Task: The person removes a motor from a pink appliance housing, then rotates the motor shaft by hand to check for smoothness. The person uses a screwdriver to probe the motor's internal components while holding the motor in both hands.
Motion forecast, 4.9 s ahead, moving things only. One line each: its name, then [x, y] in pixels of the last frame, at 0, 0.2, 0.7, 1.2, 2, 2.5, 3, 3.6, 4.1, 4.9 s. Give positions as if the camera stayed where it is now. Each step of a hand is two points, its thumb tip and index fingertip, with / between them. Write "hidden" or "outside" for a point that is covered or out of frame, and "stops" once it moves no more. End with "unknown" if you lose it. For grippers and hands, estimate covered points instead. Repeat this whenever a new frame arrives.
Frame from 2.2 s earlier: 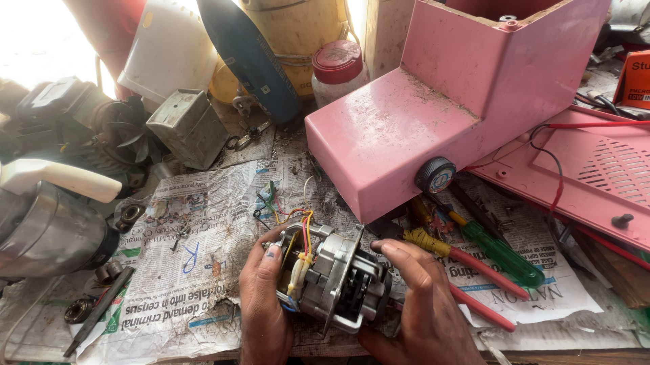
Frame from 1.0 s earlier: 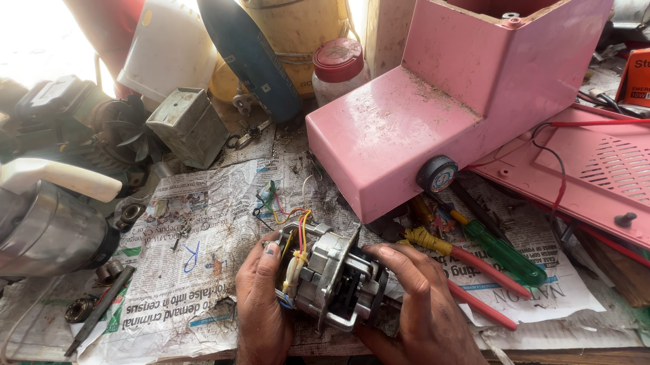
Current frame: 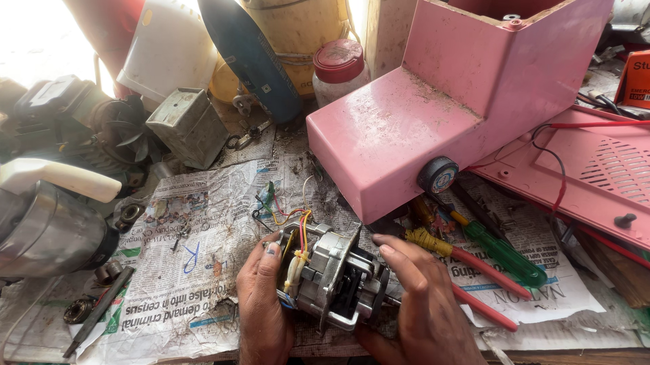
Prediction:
right hand: [355, 324]/[390, 253] [352, 322]/[390, 252] [349, 325]/[389, 257] [394, 309]/[403, 276] [387, 284]/[394, 291] [386, 285]/[394, 281] [383, 295]/[392, 279] [382, 285]/[394, 290] [385, 292]/[395, 288] [384, 284]/[393, 290]

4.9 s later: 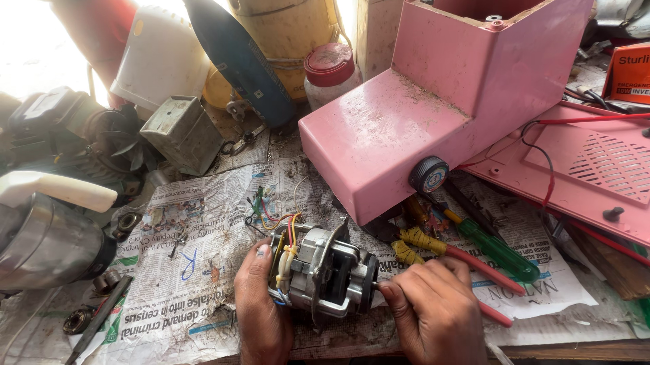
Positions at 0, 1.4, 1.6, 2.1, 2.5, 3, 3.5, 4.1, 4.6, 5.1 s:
left hand: [261, 247]/[286, 236] [260, 246]/[288, 234] [260, 246]/[289, 234] [258, 246]/[288, 235] [260, 245]/[287, 236] [258, 252]/[280, 229] [240, 257]/[270, 225] [259, 257]/[275, 228] stops
right hand: [382, 282]/[392, 287] [383, 283]/[393, 284] [381, 282]/[393, 288] [380, 289]/[388, 279] [379, 292]/[388, 273] [385, 275]/[397, 273] [384, 285]/[392, 272] [385, 286]/[383, 264] [387, 283]/[388, 267] [375, 279]/[382, 258]

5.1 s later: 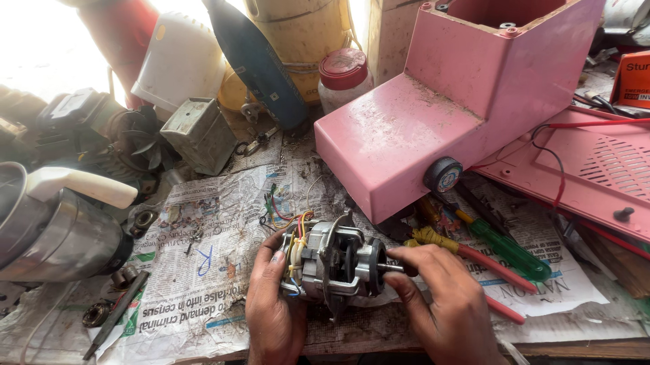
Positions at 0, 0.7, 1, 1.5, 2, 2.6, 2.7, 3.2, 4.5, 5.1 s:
right hand: [391, 276]/[398, 256] [384, 272]/[391, 256] [383, 267]/[383, 247] [384, 270]/[397, 266] [383, 266]/[397, 275] [380, 270]/[390, 267] [381, 269]/[390, 267] [385, 270]/[398, 275] [390, 269]/[398, 280] [387, 269]/[396, 272]

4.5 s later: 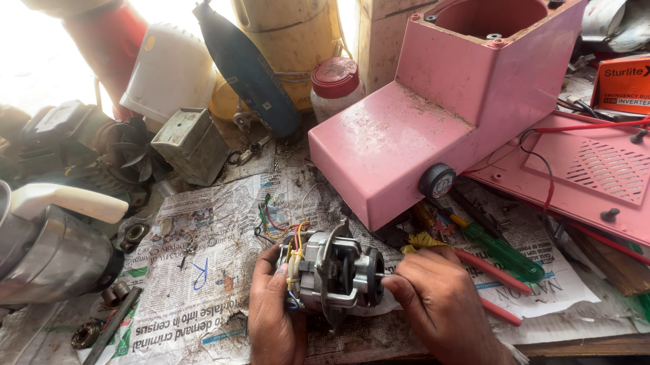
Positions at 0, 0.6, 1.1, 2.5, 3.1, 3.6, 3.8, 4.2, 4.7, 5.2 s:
right hand: [394, 275]/[401, 286] [392, 275]/[400, 278] [391, 275]/[400, 282] [388, 279]/[391, 271] [390, 276]/[397, 273] [392, 276]/[394, 268] [390, 272]/[402, 280] [388, 279]/[391, 267] [389, 282]/[397, 270] [397, 278]/[406, 281]

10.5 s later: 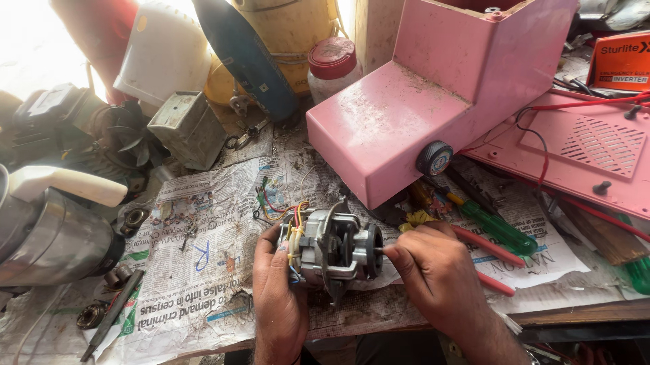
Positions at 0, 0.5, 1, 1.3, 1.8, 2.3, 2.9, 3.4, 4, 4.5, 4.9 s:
left hand: [282, 246]/[287, 221] [281, 246]/[287, 222] [280, 248]/[286, 223] [280, 246]/[288, 222] [281, 247]/[287, 222] [282, 247]/[287, 222] [281, 247]/[288, 223] [281, 247]/[287, 220] [297, 234]/[299, 211] [306, 252]/[290, 208] [333, 278]/[282, 217]
right hand: [387, 246]/[401, 260] [387, 250]/[398, 256] [386, 252]/[392, 250] [390, 253]/[396, 250] [389, 251]/[395, 253] [393, 255]/[395, 247] [387, 249]/[390, 249] [384, 250]/[390, 247] [385, 249]/[394, 248] [372, 269]/[385, 264] [377, 276]/[384, 268]

